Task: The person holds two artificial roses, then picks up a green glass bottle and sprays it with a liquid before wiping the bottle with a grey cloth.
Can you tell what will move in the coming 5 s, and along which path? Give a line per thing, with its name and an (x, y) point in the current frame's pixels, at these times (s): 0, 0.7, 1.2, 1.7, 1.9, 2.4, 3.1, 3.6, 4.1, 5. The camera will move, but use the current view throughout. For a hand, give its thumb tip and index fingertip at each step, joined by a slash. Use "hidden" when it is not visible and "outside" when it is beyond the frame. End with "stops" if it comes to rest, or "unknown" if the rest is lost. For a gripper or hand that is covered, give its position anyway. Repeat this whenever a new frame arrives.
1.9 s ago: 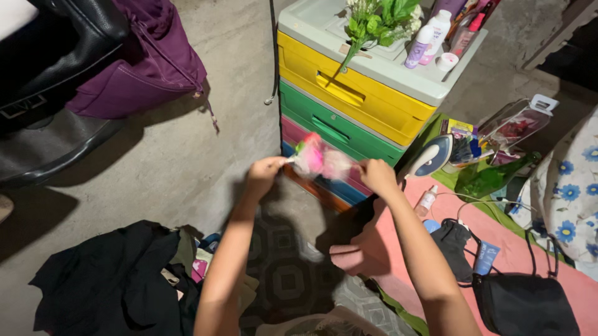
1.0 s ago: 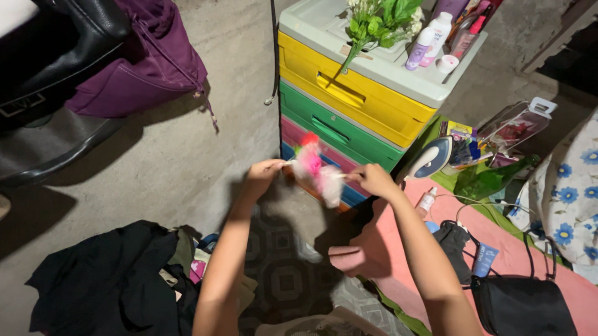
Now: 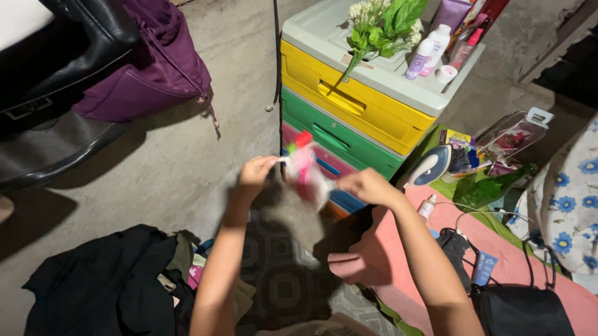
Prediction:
wrapped pink rose with red bud and leaf: (300, 157) (305, 165) (306, 165) (304, 164) (295, 162) (306, 153) (295, 154) (284, 150) (298, 150) (293, 166)
wrapped pink rose: (312, 189) (340, 131) (326, 177) (326, 171) (322, 172) (362, 165) (340, 136) (324, 172) (311, 183) (383, 117)
left hand: (272, 161)/(277, 160) (275, 171)/(280, 170) (278, 171)/(283, 169) (273, 169)/(276, 168) (271, 167)/(271, 164) (277, 163)/(281, 160) (273, 167)/(280, 165) (269, 169)/(274, 165) (270, 161)/(276, 160) (268, 171)/(270, 170)
right hand: (349, 188)/(339, 185) (367, 152)/(360, 151) (352, 176)/(351, 173) (354, 173)/(349, 173) (352, 173)/(354, 184) (365, 179)/(361, 180) (372, 153)/(363, 165) (349, 173)/(350, 173) (337, 185)/(338, 189) (375, 155)/(366, 157)

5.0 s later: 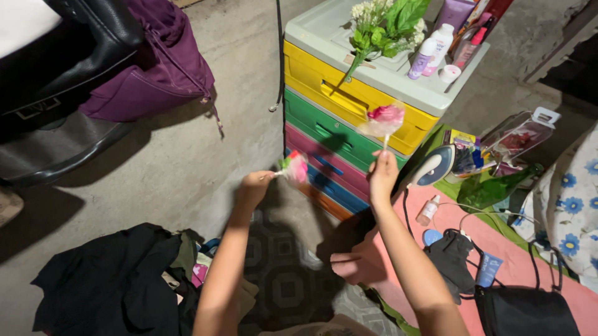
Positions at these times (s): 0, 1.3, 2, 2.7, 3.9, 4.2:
wrapped pink rose with red bud and leaf: (295, 168) (300, 162) (302, 168) (327, 137) (392, 137) (354, 79)
wrapped pink rose: (385, 119) (327, 173) (326, 156) (384, 144) (416, 130) (388, 67)
left hand: (271, 174)/(273, 173) (271, 170)/(277, 170) (276, 173)/(279, 172) (313, 167)/(317, 169) (392, 168)/(392, 156) (349, 104)/(358, 102)
right hand: (377, 156)/(368, 158) (348, 180)/(346, 181) (351, 172)/(347, 183) (368, 180)/(360, 179) (400, 173)/(400, 171) (380, 128)/(388, 127)

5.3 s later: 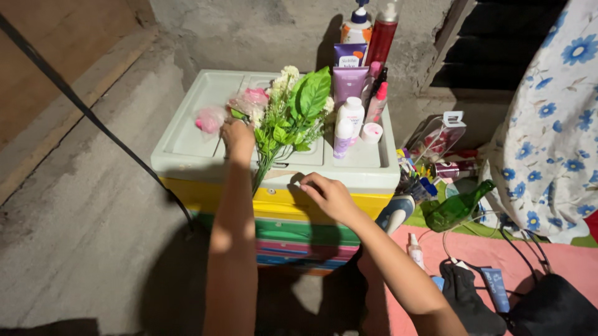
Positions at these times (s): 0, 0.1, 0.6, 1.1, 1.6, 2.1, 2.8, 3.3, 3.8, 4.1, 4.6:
wrapped pink rose: (210, 120) (203, 131) stops
green glass bottle: (456, 209) (456, 209) (456, 209) (456, 209) (467, 207) (451, 220) (431, 244) (420, 259) (397, 289) (407, 291) (404, 297)
dark grey cloth: (467, 297) (467, 297) (467, 297) (467, 297) (481, 312) (537, 254) (476, 297) (491, 332) (489, 327) (502, 327) outside
left hand: (252, 122)/(231, 121) (253, 126)/(242, 128) (317, 131)/(309, 112) (502, 208)/(488, 204) (495, 205)/(484, 179) (483, 192)/(468, 185) (449, 201)/(450, 197) (427, 215)/(427, 215) (424, 263)/(414, 252) (434, 267)/(422, 246) (432, 299)/(422, 282)
right hand: (304, 188)/(305, 184) (307, 191)/(308, 186) (360, 205)/(360, 200) (490, 230)/(491, 231) (485, 322)/(482, 309) (559, 271)/(561, 247) (459, 288)/(462, 264) (450, 304)/(438, 287) (445, 333)/(439, 318) (441, 310)/(439, 296) (408, 255)/(410, 250)

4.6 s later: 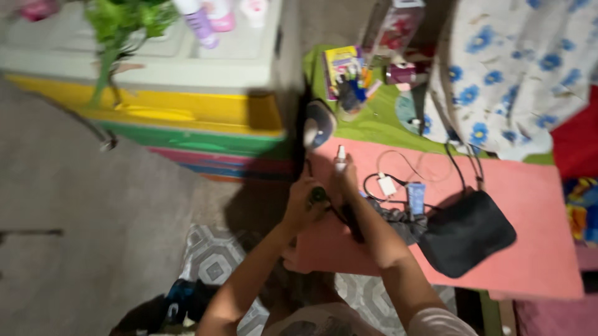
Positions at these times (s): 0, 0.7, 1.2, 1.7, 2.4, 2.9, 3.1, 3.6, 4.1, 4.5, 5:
green glass bottle: (317, 199) (285, 205) (273, 231) (278, 221) (319, 202) (349, 189) (363, 172) (409, 169) (412, 180) (401, 191) (398, 196)
dark grey cloth: (394, 224) (394, 224) (394, 224) (394, 224) (410, 185) (394, 184) stops
small clear spray bottle: (340, 164) (328, 246) (331, 299) (337, 260) (361, 244) (392, 224) stops
left hand: (326, 203)/(318, 187) (278, 188)/(268, 182) (212, 187)/(225, 183) (254, 190)/(255, 185) (321, 171)/(317, 169) (333, 155)/(327, 145) (330, 143)/(328, 137) (355, 173)/(365, 174) (347, 164)/(353, 163) (350, 168)/(354, 169) (359, 180)/(359, 180)
right hand: (337, 161)/(342, 156) (332, 214)/(329, 184) (336, 236)/(365, 186) (329, 236)/(328, 212) (377, 180)/(374, 164) (357, 215)/(362, 176) (388, 203)/(389, 162) (421, 181)/(401, 161) (431, 208)/(427, 173) (411, 219)/(423, 188) (409, 218)/(418, 192)

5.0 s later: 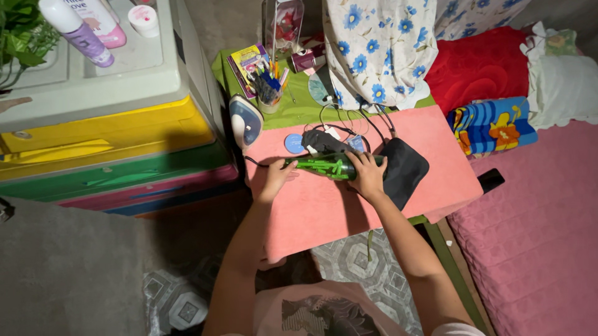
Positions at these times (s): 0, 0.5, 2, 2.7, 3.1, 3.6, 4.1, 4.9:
green glass bottle: (335, 166) (345, 172) (345, 152) (361, 146) (356, 162) (358, 176) (354, 177) (344, 183)
left hand: (296, 162)/(296, 163) (308, 167)/(306, 167) (304, 145)/(295, 139) (300, 158)/(307, 157) (295, 163)/(298, 162) (296, 173)/(299, 168) (305, 178)/(309, 181) (288, 176)/(291, 176)
right hand: (349, 179)/(348, 153) (361, 187)/(359, 157) (363, 175)/(370, 140) (381, 150)/(355, 135) (377, 174)/(369, 149) (377, 191)/(376, 162) (375, 179)/(357, 162) (366, 196)/(362, 168)

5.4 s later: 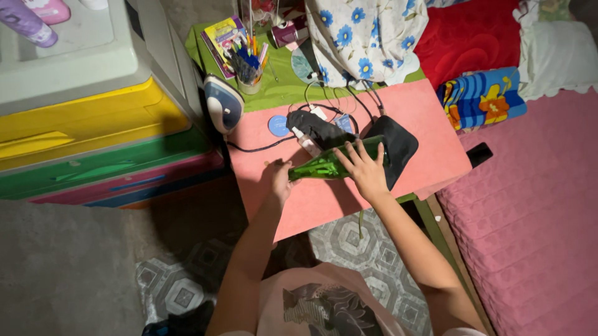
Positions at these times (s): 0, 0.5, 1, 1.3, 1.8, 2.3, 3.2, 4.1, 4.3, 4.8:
green glass bottle: (336, 161) (350, 130) (352, 138) (351, 148) (351, 154) (347, 160) (358, 151) (337, 159) (333, 164) (335, 168)
left hand: (290, 161)/(291, 161) (297, 144)/(306, 145) (289, 148)/(294, 149) (287, 152)/(293, 153) (293, 153)/(300, 158) (287, 157)/(296, 156) (291, 158)/(294, 155) (301, 155)/(309, 158) (307, 156)/(314, 161) (303, 156)/(309, 164)
right hand: (355, 166)/(337, 146) (341, 139)/(366, 117) (334, 150)/(351, 135) (346, 148)/(379, 143) (357, 152)/(383, 149) (337, 164)/(367, 159) (350, 158)/(371, 149) (316, 163)/(340, 158) (309, 167)/(335, 161) (312, 169)/(339, 165)

